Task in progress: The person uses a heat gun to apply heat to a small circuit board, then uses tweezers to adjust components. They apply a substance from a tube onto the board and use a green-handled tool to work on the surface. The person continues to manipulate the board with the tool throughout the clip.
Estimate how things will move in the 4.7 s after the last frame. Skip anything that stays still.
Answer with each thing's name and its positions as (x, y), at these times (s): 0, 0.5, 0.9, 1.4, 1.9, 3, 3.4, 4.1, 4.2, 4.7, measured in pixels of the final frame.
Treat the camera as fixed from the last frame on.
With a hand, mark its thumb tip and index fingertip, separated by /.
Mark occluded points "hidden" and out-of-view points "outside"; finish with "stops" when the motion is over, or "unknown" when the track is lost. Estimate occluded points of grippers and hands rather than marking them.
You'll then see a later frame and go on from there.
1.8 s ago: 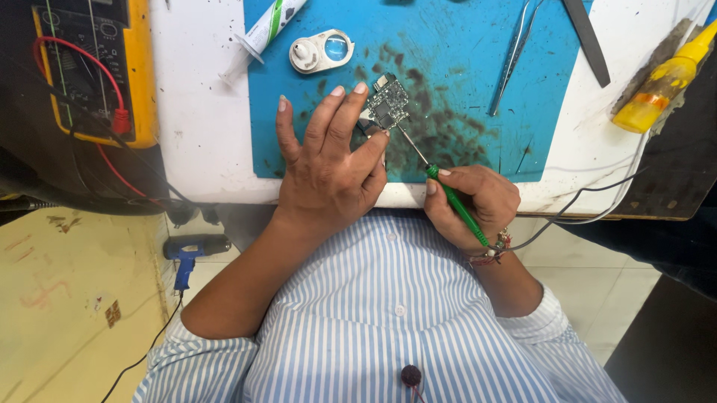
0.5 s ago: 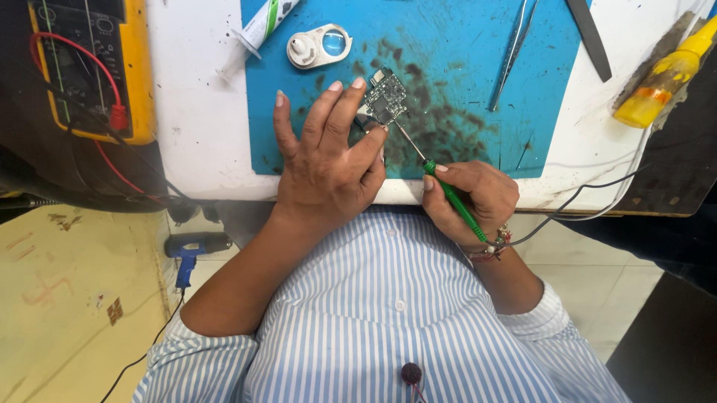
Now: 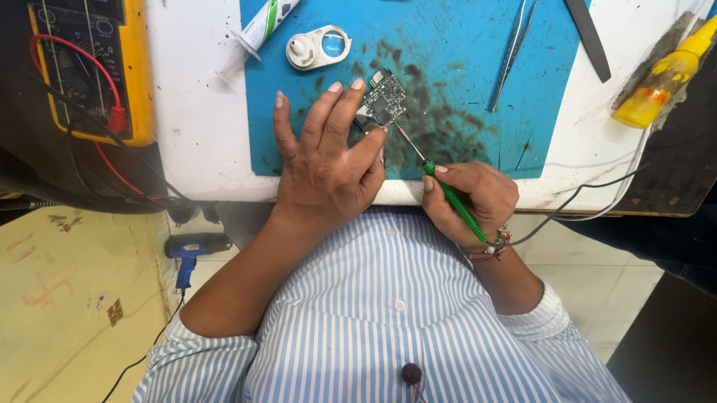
left hand: (377, 152)/(379, 135) (377, 151)/(379, 135) (377, 152)/(379, 135) (376, 150)/(376, 135) (377, 147)/(353, 87) (374, 149)/(376, 137) stops

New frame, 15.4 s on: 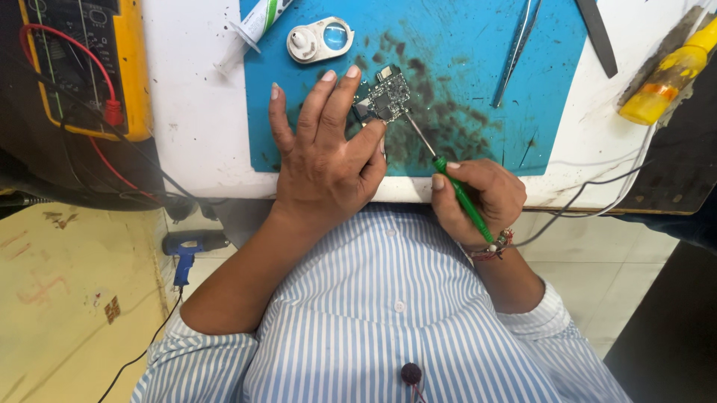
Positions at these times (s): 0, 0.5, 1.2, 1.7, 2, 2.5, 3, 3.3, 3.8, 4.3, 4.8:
small green circuit board: (383, 96) (386, 106) stops
left hand: (375, 145)/(377, 131) (380, 145)/(359, 80) (378, 151)/(377, 142) stops

